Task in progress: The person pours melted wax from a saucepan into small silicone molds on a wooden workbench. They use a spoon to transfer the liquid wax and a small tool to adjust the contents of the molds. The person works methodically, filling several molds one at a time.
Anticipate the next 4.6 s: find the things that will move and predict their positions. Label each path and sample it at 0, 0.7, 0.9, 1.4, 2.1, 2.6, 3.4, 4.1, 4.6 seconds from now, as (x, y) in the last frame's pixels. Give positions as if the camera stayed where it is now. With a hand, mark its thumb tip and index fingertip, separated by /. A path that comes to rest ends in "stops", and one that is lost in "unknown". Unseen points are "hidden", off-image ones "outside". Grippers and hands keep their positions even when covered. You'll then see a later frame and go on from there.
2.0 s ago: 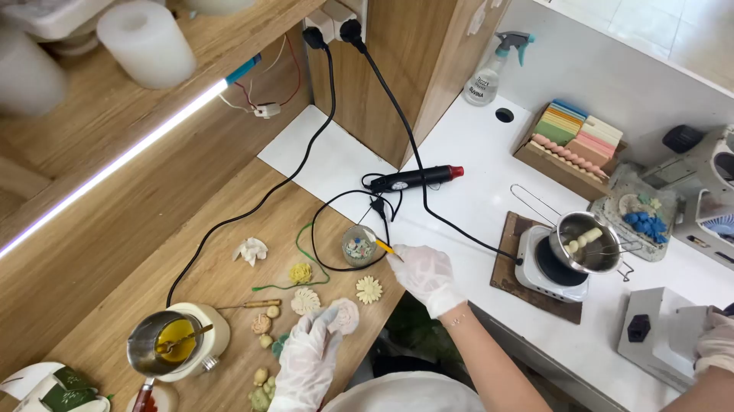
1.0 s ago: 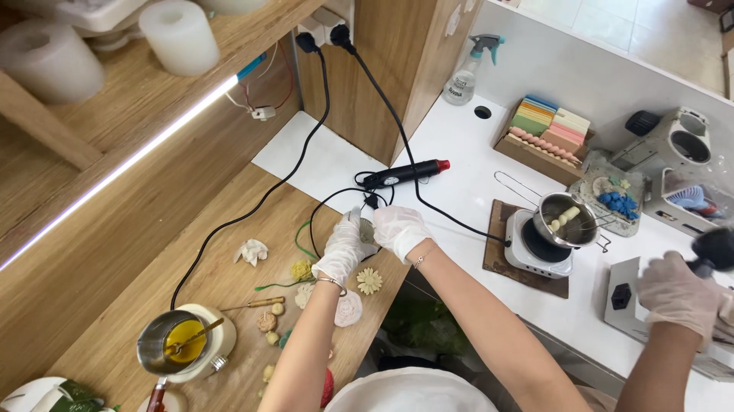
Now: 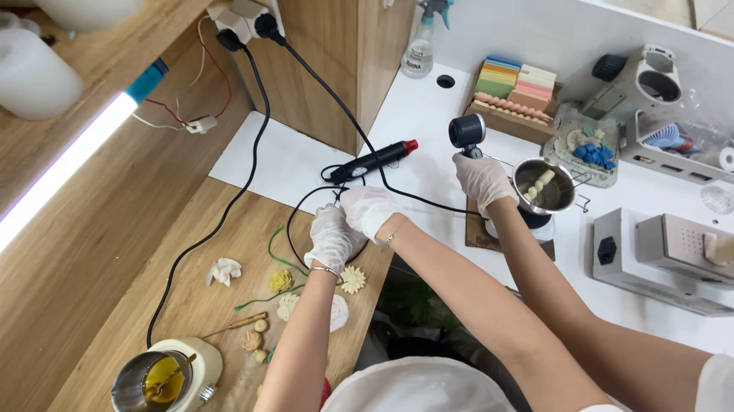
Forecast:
left hand: (368, 235)/(340, 214) (365, 232)/(346, 215) (372, 232)/(345, 213) (372, 233)/(347, 214) (373, 233)/(349, 213) (365, 248)/(344, 218) (364, 239)/(319, 208) (370, 235)/(326, 203) (373, 237)/(337, 205)
right hand: (353, 211)/(354, 212) (349, 209)/(351, 207) (351, 209)/(351, 209) (353, 207)/(352, 206) (351, 207)/(352, 208) (361, 205)/(362, 207) (351, 183)/(365, 185) (345, 205)/(354, 202) (340, 207)/(352, 207)

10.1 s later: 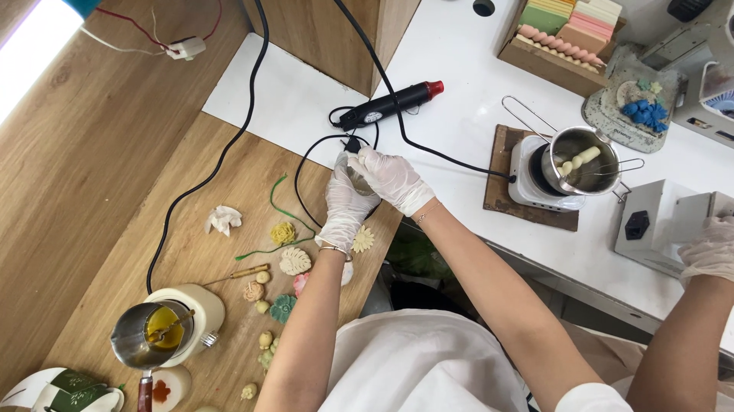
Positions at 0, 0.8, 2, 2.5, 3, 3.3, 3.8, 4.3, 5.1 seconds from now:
yellow-handled craft knife: hidden hidden hidden hidden hidden hidden hidden (383, 164) (395, 194)
left hand: (385, 190)/(345, 153) (387, 191)/(347, 153) (384, 191)/(340, 153) (386, 189)/(341, 153) (387, 188)/(342, 151) (388, 188)/(343, 153) (386, 189)/(341, 154) (380, 192)/(337, 155) (362, 219)/(300, 181)
right hand: (352, 166)/(365, 161) (359, 165)/(367, 158) (358, 173)/(369, 166) (365, 175)/(375, 169) (363, 173)/(374, 166) (368, 166)/(379, 160) (364, 170)/(376, 164) (386, 164)/(394, 159) (423, 182)/(414, 193)

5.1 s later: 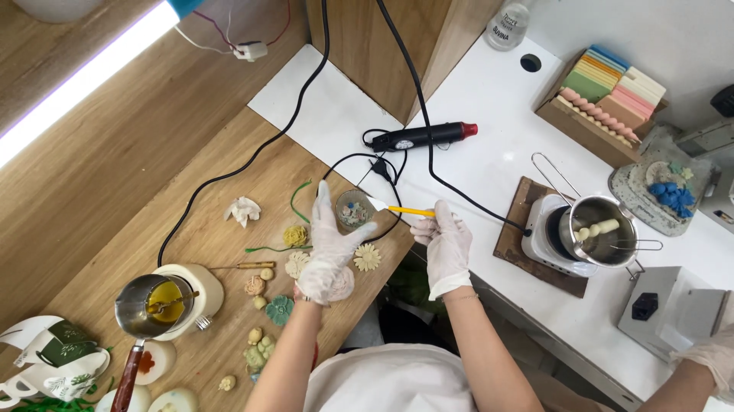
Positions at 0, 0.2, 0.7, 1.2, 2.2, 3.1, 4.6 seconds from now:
yellow-handled craft knife: (411, 211) (401, 207) (383, 225) (369, 244) (383, 230) (367, 239) (363, 236)
left hand: (375, 229)/(324, 181) (349, 213)/(341, 194) (359, 204)/(362, 193) (359, 209)/(369, 200) (341, 191)/(349, 185) (356, 210)/(365, 211) (242, 267)/(305, 228)
right hand: (441, 204)/(430, 213) (429, 209)/(416, 219) (393, 253)/(386, 246) (395, 271)/(407, 238) (391, 228)/(369, 236) (373, 254)/(359, 261) (372, 244)/(391, 242)

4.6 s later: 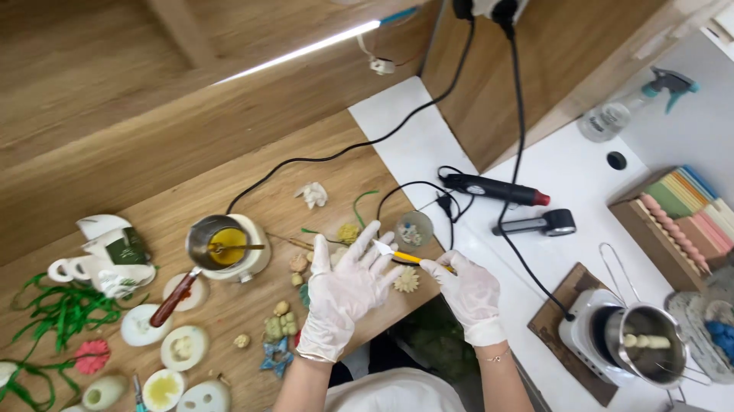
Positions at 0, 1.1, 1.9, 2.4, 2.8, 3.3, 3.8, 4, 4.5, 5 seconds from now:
yellow-handled craft knife: (409, 259) (300, 379) (346, 326) (368, 236) stops
pale pink silicone rose mold: (375, 281) (375, 281) (375, 281) (366, 287) (367, 276) (256, 304) (258, 297) (261, 292) (245, 294) (245, 294)
round white silicone mold with cream flower cavity: (183, 348) (183, 348) (183, 348) (183, 348) (183, 348) (183, 348) (183, 348) (183, 348) (183, 348) (182, 333)
left hand: (314, 237)/(377, 227) (208, 405)/(226, 376) (231, 393)/(232, 359) (240, 386)/(224, 365) (246, 383)/(227, 374) outside (170, 410)/(160, 390) (146, 355)/(122, 331) (143, 299)/(148, 285) (212, 348)/(166, 315)
right hand: (424, 266)/(440, 271) (303, 403)/(296, 400) (357, 350)/(352, 352) (369, 273)/(373, 250) (370, 290)/(360, 240) (266, 319)/(246, 279) (269, 305)/(253, 277) (274, 304)/(263, 268) (266, 227)/(277, 224) (274, 334)/(270, 336)

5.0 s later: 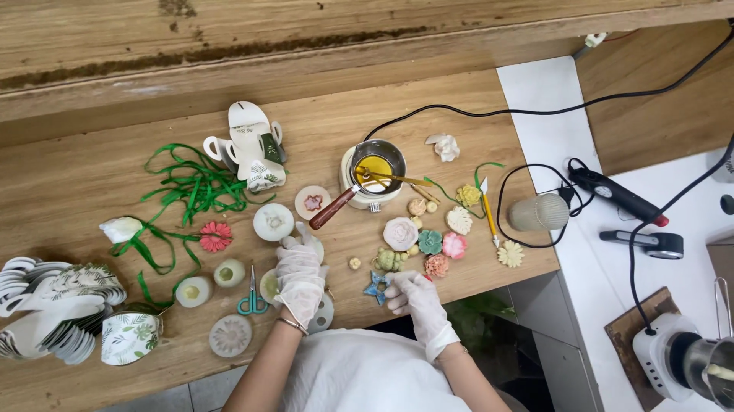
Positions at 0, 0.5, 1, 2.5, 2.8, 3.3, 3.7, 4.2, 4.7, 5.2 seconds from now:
steel saucepan with wooden handle: (377, 168) (377, 168) (377, 168) (371, 167) (367, 172) (355, 201) (325, 216) (300, 222) (318, 218) (330, 215)
long gold spoon: (396, 177) (396, 177) (396, 177) (408, 176) (405, 189) (392, 214) (391, 221) (390, 234) (389, 229) (367, 224)
round white silicone mold with cream flower cavity: (309, 247) (325, 252) (357, 233) stops
left hand: (329, 270)/(298, 226) (336, 273)/(327, 230) (360, 255)/(351, 208) (357, 209)/(356, 232) (359, 226)/(354, 238) (355, 253)/(344, 266) (331, 270)/(328, 281) (309, 274)/(308, 282) (323, 271)/(316, 279) (332, 271)/(321, 278)
right hand: (402, 278)/(393, 278) (415, 274)/(405, 277) (417, 283)/(409, 287) (439, 182)/(423, 172) (443, 195)/(425, 188) (432, 211)/(412, 208) (435, 220)/(414, 216) (418, 224)/(400, 229) (441, 220)/(414, 223) (403, 224)/(383, 220)

